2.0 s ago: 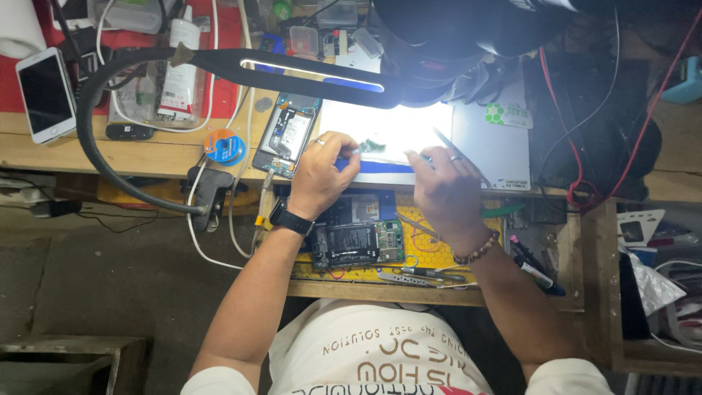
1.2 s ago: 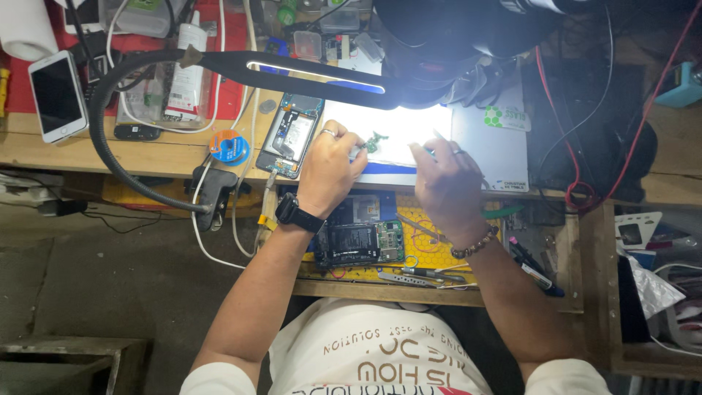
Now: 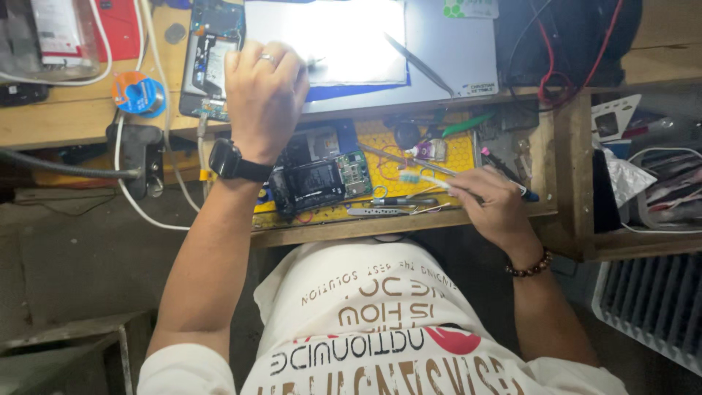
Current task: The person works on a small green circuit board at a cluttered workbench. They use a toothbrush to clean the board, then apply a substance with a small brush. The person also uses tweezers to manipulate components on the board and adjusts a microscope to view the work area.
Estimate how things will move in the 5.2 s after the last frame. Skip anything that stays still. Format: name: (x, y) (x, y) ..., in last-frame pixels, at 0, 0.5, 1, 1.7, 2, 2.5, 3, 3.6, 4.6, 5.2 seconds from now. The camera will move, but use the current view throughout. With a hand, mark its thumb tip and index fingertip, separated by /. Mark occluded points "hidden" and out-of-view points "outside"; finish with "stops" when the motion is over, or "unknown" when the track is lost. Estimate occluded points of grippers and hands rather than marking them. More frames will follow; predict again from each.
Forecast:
small green circuit board: (311, 63) (315, 76) (315, 76) (296, 71) stops
white and teal toothbrush: (450, 187) (466, 176) (463, 162) stops
thin cotton swab: (422, 192) (422, 192) (389, 143) (333, 61) (329, 65) (331, 68) (331, 72) (328, 71) (328, 78) (332, 79)
left hand: (300, 71)/(295, 73) (303, 90)/(298, 69) (310, 99)/(296, 61) (297, 80)/(290, 68) stops
right hand: (454, 190)/(451, 182) (460, 187)/(460, 181) (436, 196)/(437, 189) (315, 72)/(315, 66) (315, 73)/(313, 66) (319, 72)/(316, 65) (315, 71)/(311, 66) (310, 69)/(307, 63) (313, 76)/(315, 72) (316, 75)/(318, 72)

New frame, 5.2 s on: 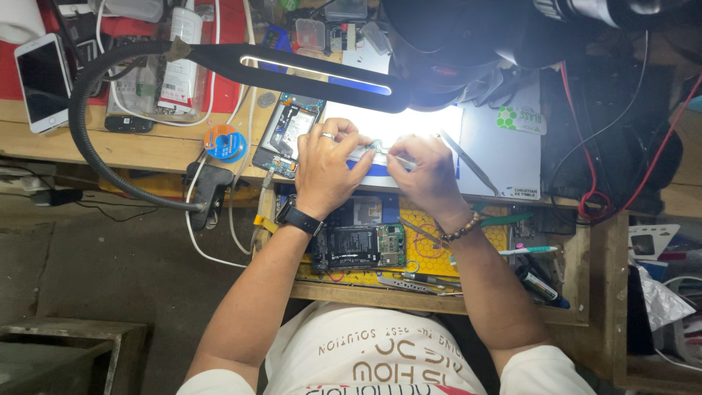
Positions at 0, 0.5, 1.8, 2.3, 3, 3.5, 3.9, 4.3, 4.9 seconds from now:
thin cotton swab: (399, 158) (403, 156) (411, 152) (413, 153) (402, 158) (398, 157) (398, 160) (392, 158) (389, 158)

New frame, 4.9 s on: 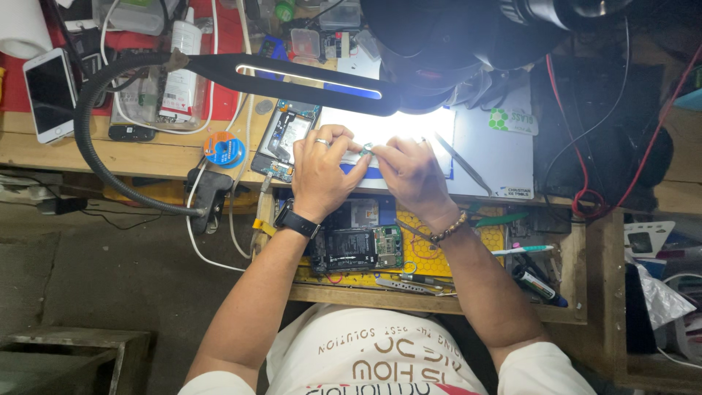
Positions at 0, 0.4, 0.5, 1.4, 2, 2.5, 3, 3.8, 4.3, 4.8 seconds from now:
thin cotton swab: (384, 159) (383, 159) (382, 159) (396, 159) (399, 154) (399, 153) (401, 152) (396, 155) (398, 153) (406, 152)
right hand: (381, 158)/(376, 151) (379, 160)/(374, 151) (378, 162)/(371, 153) (384, 158)/(384, 156) (391, 155)/(391, 152) (392, 154)/(392, 151) (392, 153)/(390, 147) (387, 157)/(387, 151) (388, 155)/(389, 151) (396, 149)/(397, 146)

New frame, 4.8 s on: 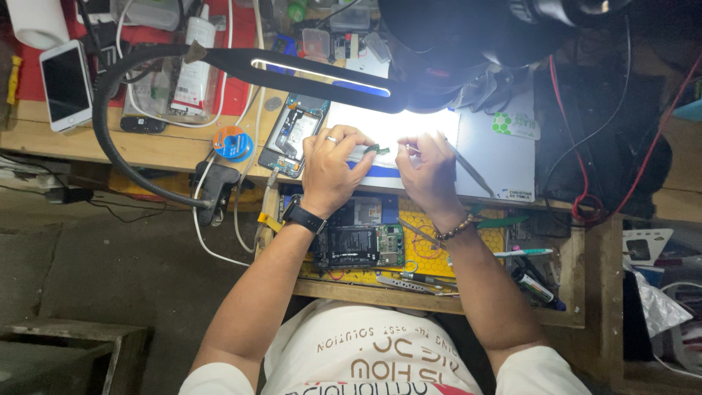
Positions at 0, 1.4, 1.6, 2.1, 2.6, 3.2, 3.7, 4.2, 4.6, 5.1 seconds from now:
thin cotton swab: (410, 149) (391, 151) (392, 150) hidden hidden (406, 147) (402, 150) (402, 148) (395, 151) (388, 154)
right hand: (400, 147)/(402, 143) (390, 149)/(390, 147) (391, 148)/(391, 146) (390, 146)/(389, 144) (395, 145)/(394, 143) (397, 143)/(400, 140) (389, 150)/(389, 147) (394, 146)/(395, 141) (386, 149)/(388, 146) (382, 153)/(382, 152)

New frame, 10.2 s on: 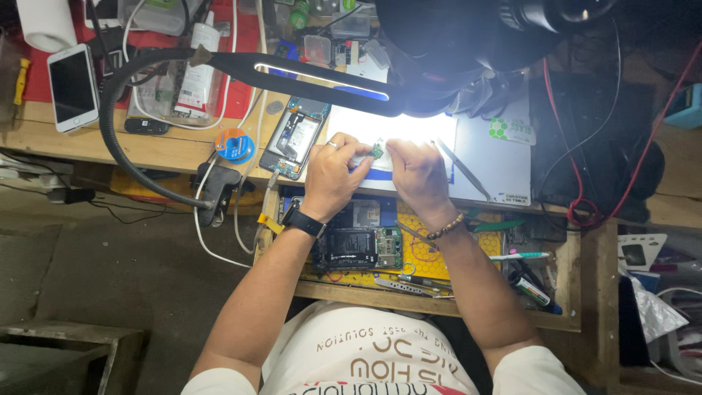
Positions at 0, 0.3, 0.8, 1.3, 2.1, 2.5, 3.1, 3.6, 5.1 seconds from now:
small green circuit board: (377, 150) (378, 149) (377, 150) (379, 151) (392, 136) (395, 137) (397, 136) (397, 126) (397, 135)
thin cotton swab: hidden hidden (393, 153) (415, 148) (432, 140) hidden hidden hidden hidden
left hand: (373, 161)/(371, 153) (372, 161)/(371, 153) (372, 161)/(371, 155) (374, 162)/(374, 155) (400, 146)/(395, 136) (402, 150)/(397, 135) (400, 149)/(398, 134) stops
right hand: (389, 149)/(386, 147) (393, 148)/(391, 146) (390, 150)/(391, 149) (406, 144)/(410, 143) (428, 141)/(433, 136) (424, 147)/(429, 145) (426, 150)/(431, 148) (445, 148)/(451, 144) (557, 7)/(530, 58)

